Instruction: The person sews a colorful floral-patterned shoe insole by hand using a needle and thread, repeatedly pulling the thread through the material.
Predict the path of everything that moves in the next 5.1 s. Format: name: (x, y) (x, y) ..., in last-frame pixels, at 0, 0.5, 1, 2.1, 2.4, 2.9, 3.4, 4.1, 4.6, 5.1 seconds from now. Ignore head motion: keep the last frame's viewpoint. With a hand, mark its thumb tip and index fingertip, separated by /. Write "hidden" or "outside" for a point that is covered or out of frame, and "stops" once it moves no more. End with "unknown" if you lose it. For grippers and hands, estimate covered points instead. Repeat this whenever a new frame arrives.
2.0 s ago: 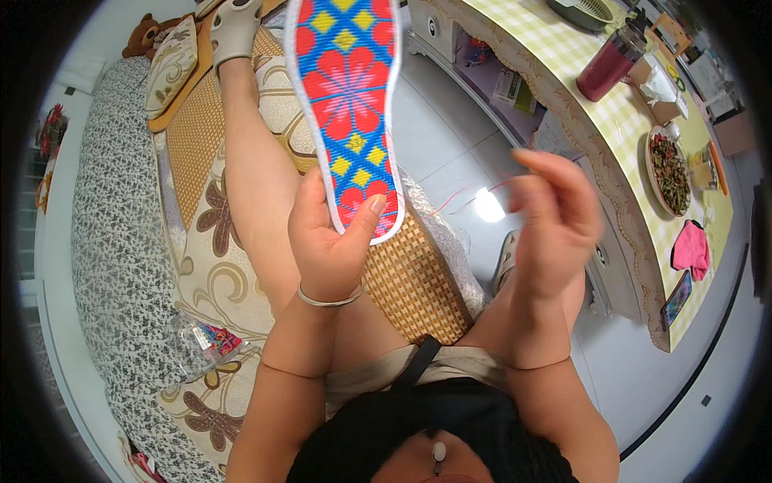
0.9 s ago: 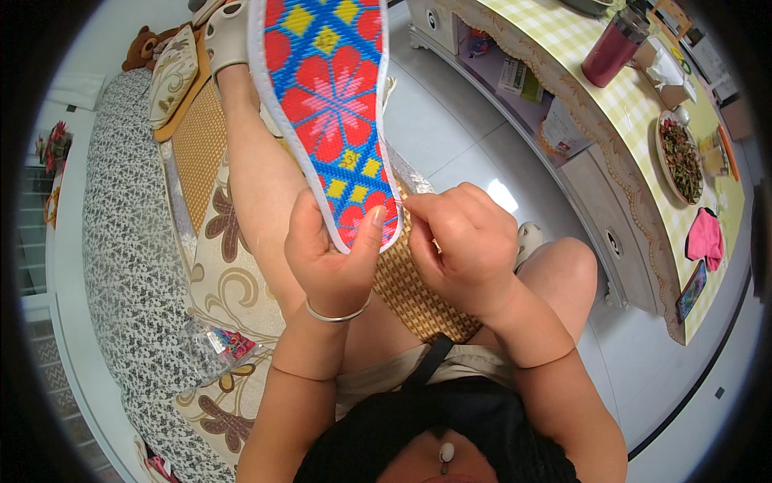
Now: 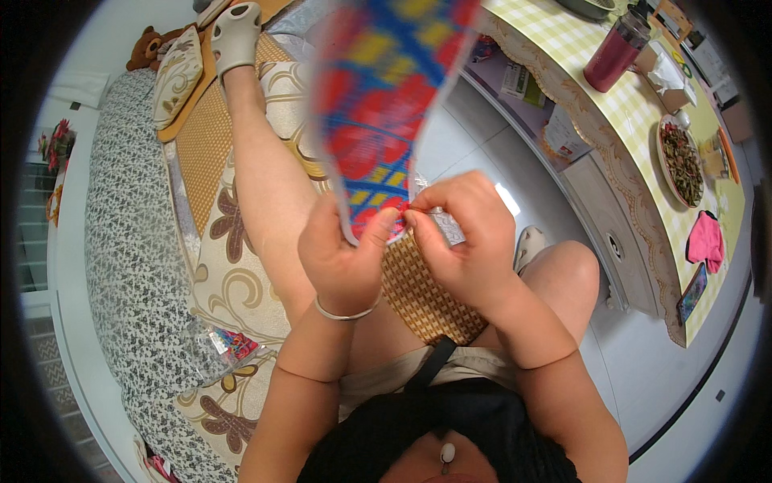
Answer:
floral embroidered insole: (374, 124) (325, 126) (323, 120) (364, 127) (360, 103) (345, 104) (350, 101) (312, 94) (321, 98) (323, 99)
needle with red thread: (408, 206) (411, 208) (508, 205) (374, 235) (400, 211) hidden hidden (562, 184) (411, 189) (410, 193)
left hand: (390, 207)/(369, 180) (379, 212)/(378, 177) (362, 188)/(353, 203) (385, 193)/(395, 198) (358, 200)/(374, 171) (376, 208)/(367, 175) (380, 207)/(368, 172) (359, 184)/(351, 175) (371, 194)/(358, 180) (375, 200)/(361, 184)
right hand: (423, 214)/(430, 206) (425, 198)/(417, 203) (583, 164)/(566, 158) (388, 259)/(396, 236) (411, 209)/(406, 208) (416, 203)/(400, 184) (419, 201)/(410, 198) (684, 216)/(675, 196) (430, 205)/(430, 194) (427, 207)/(429, 197)

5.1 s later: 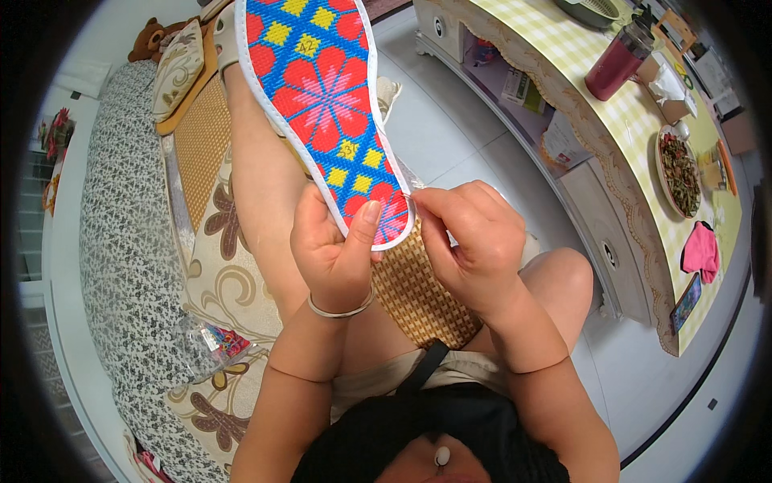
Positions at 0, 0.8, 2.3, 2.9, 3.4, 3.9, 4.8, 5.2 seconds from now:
floral embroidered insole: (323, 98) (471, 113) (387, 117) (383, 110) (350, 104) (309, 112) (338, 113) (367, 103)
needle with red thread: (408, 196) (414, 201) (410, 201) (408, 205) (455, 189) (498, 175) (382, 237) (394, 222)
left hand: (372, 202)/(359, 185) (405, 215)/(399, 204) (392, 213)/(380, 206) (388, 210)/(378, 194) (382, 206)/(381, 175) (341, 194)/(347, 193) (372, 223)/(386, 211) (375, 209)/(390, 193)
right hand: (424, 211)/(427, 200) (430, 219)/(430, 205) (423, 221)/(425, 208) (415, 213)/(422, 205) (427, 193)/(416, 198) (565, 141)/(559, 136) (412, 249)/(409, 234) (420, 227)/(418, 215)

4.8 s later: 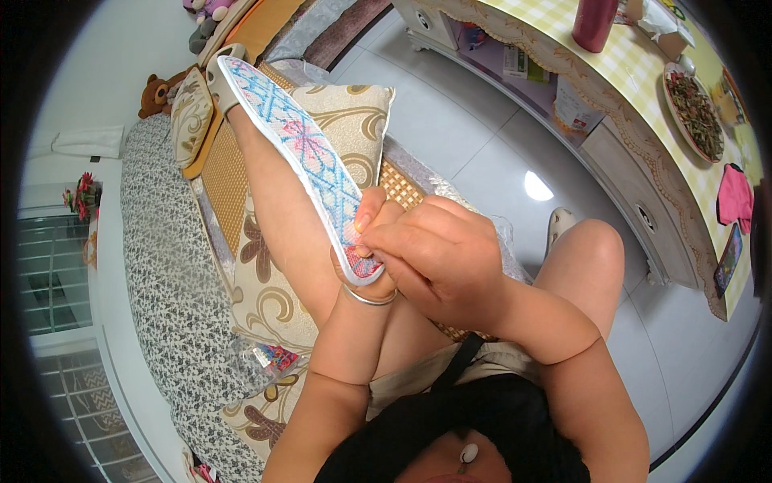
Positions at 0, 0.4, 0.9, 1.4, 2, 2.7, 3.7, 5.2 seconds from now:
floral embroidered insole: (304, 144) (330, 126) (315, 123) (301, 125) (334, 129) (373, 135) (336, 134) (275, 157)
needle with red thread: (359, 246) (372, 230) (388, 200) (482, 165) (387, 202) (390, 204) (393, 201) (432, 174)
left hand: (355, 234)/(372, 220) (358, 221)/(374, 202) (366, 209)/(356, 179) (354, 203)/(341, 183) unknown
right hand: (393, 252)/(381, 239) (400, 229)/(393, 219) (411, 197)/(397, 174) (547, 156)/(543, 147) (412, 209)/(398, 201) (414, 221)/(404, 208) (407, 210)/(412, 207) (446, 147)/(438, 151)

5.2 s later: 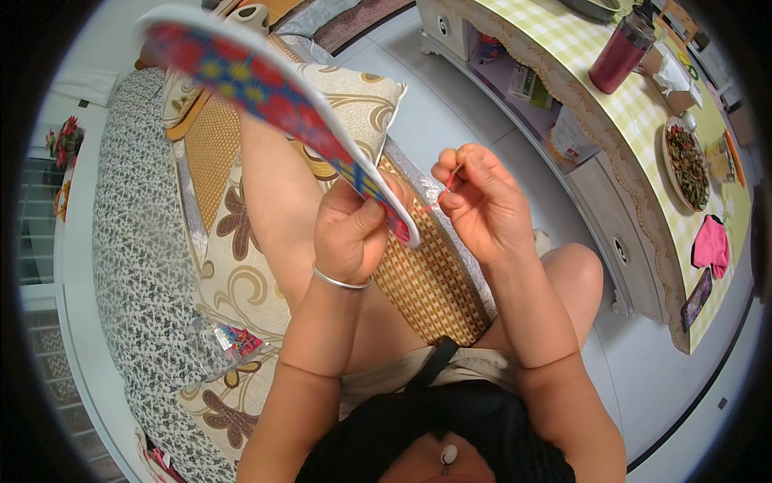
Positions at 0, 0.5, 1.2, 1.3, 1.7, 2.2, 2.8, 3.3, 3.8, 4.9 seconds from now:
floral embroidered insole: (302, 123) (334, 117) (332, 114) (333, 114) (352, 124) (362, 94) (326, 91) (330, 98) (339, 100) (308, 117)
needle with red thread: (454, 175) (441, 198) (382, 228) (382, 229) (397, 223) (477, 200) (561, 178) (401, 198) (402, 202) (407, 191)
left hand: (382, 199)/(380, 206) (366, 207)/(366, 214) (367, 218)/(379, 214) (369, 218)/(380, 214) (372, 211)/(380, 206) (385, 197)/(381, 165) (368, 181)/(361, 168) (367, 193)/(359, 170) (372, 196)/(365, 178) (368, 198)/(372, 170)
right hand: (472, 152)/(463, 154) (455, 199)/(453, 186) (408, 233)/(408, 226) (408, 233)/(408, 226) (415, 229)/(415, 220) (419, 198)/(409, 193) (676, 189)/(668, 165) (421, 212)/(419, 200) (420, 217)/(421, 208) (420, 196)/(415, 198)

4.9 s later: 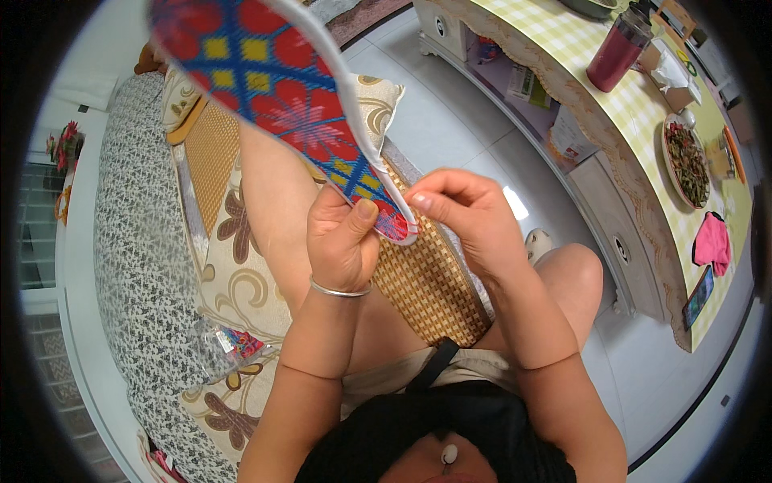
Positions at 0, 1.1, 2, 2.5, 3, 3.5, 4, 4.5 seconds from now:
floral embroidered insole: (304, 121) (326, 110) (316, 119) (332, 117) (371, 99) (368, 120) (339, 116) (345, 114)
needle with red thread: (404, 193) (496, 172) (372, 238) (378, 232) (384, 232) (389, 231) (380, 241) (380, 240)
left hand: (365, 201)/(369, 172) (350, 206)/(354, 217) (374, 207)/(371, 224) (385, 206)/(387, 215) (377, 195)/(384, 178) (376, 204)/(378, 217) (371, 214)/(372, 221) (373, 210)/(380, 221)
right hand: (417, 197)/(411, 200) (566, 143)/(557, 134) (398, 242)/(393, 236) (404, 242)/(401, 231) (408, 199)/(401, 192) (407, 228)/(410, 224) (403, 242)/(412, 241) (401, 245)/(413, 243)

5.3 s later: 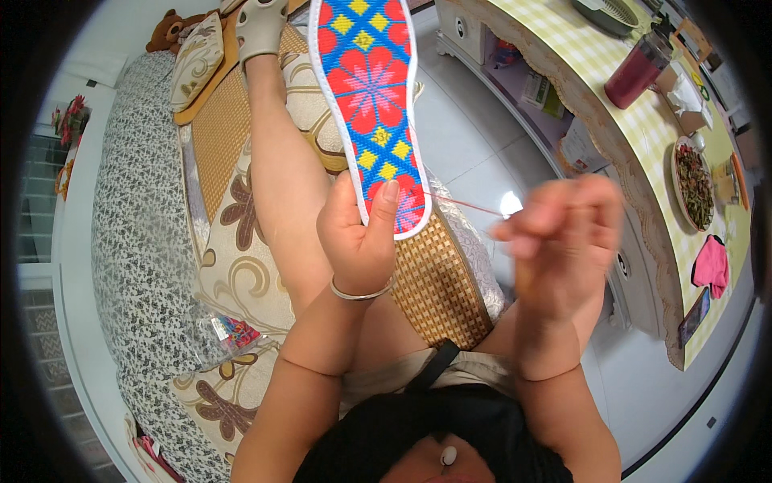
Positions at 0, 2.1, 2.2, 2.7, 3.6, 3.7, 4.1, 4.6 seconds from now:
floral embroidered insole: (370, 89) (365, 98) (407, 119) (411, 114) (379, 94) (354, 101) stops
needle with red thread: (489, 211) (419, 209) (421, 209) (438, 205) (468, 197) (501, 195) (421, 216) (399, 225)
left hand: (390, 183)/(391, 171) (396, 199)/(390, 186) (408, 209)/(399, 199) (413, 207)/(399, 202) (387, 196)/(404, 180) (374, 186)/(386, 204) (385, 187)/(372, 212) (393, 201)/(376, 219)
right hand: (575, 213)/(575, 209) (439, 225)/(439, 214) (439, 225)/(437, 214) (427, 219)/(436, 214) (521, 150)/(510, 152) (578, 156)/(567, 150) (441, 225)/(443, 214) (424, 231)/(421, 230)

